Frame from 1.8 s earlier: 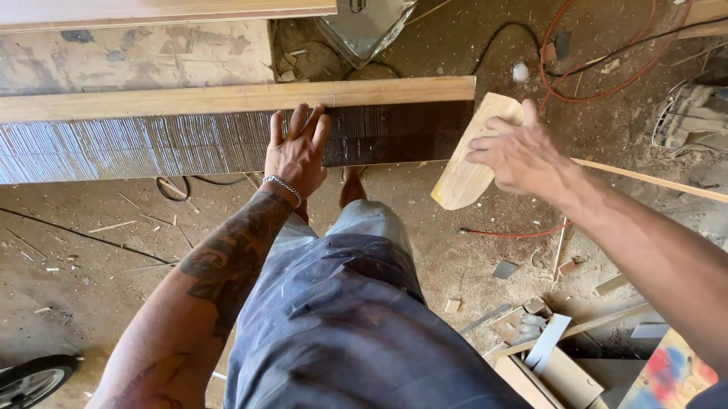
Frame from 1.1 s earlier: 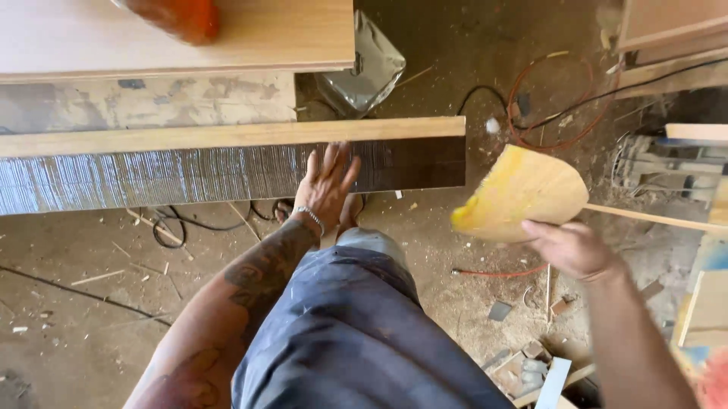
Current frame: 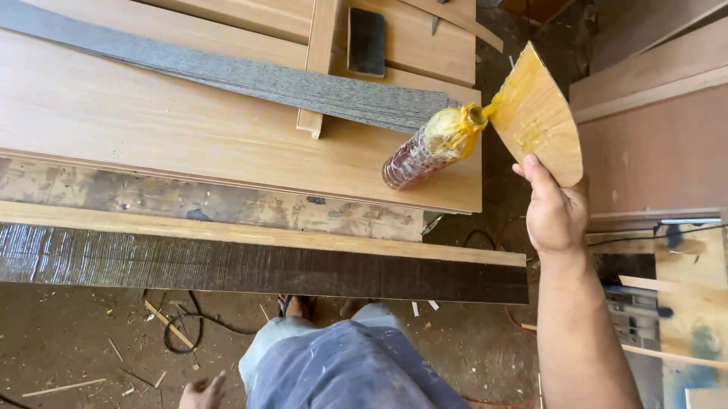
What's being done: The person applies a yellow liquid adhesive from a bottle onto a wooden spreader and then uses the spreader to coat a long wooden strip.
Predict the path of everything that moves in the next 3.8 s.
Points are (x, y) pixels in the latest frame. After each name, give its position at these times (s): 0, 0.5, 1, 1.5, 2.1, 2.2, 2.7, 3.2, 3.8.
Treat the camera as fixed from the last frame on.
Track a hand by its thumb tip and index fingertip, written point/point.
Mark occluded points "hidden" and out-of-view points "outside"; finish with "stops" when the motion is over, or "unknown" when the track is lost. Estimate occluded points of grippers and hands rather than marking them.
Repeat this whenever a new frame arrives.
glue-stained wooden spreader: (537, 116) (530, 117) (515, 132) (501, 142) (531, 72) (496, 92) (474, 115) (467, 111) hidden
long dark board with light wooden edge: (239, 257) (239, 257) (239, 257) (239, 257) (239, 257) (239, 257) (239, 257) (239, 257) (135, 259)
left hand: (227, 374)/(208, 384) (239, 343)/(225, 349) (238, 348)/(228, 355) (235, 344)/(226, 351) (231, 344)/(221, 351) (232, 343)/(222, 349) (229, 361)/(226, 370) (168, 305)/(216, 293) (167, 315)/(221, 301)
right hand: (530, 160)/(536, 135) (521, 160)/(518, 147) (511, 166)/(510, 141) (504, 162)/(505, 143) (542, 132)/(545, 93) (512, 134)/(491, 92) (471, 182)/(494, 115) (342, 311)/(330, 242) (369, 315)/(338, 251)

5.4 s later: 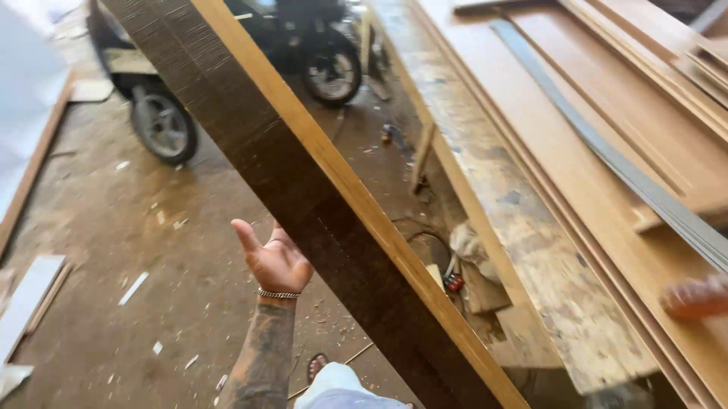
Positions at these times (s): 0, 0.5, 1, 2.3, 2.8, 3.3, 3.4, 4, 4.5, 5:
long dark board with light wooden edge: (298, 187) outside outside outside outside outside outside outside outside outside
left hand: (233, 225)/(287, 194) outside outside outside outside outside outside outside outside outside

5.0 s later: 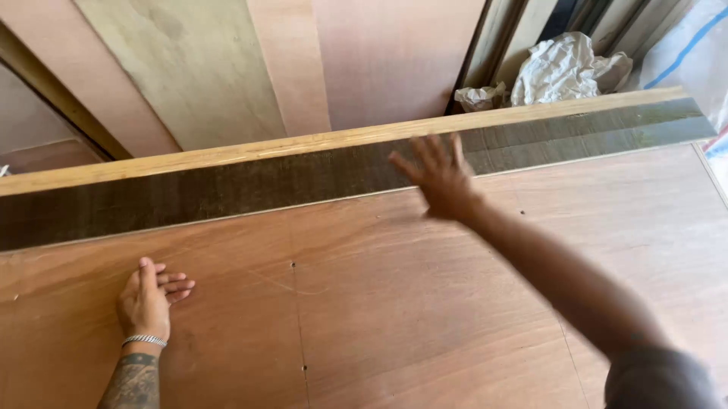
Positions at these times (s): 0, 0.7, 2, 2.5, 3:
left hand: (143, 259)/(164, 268) outside unknown
right hand: (422, 224)/(390, 156) (249, 369)/(249, 312) outside unknown

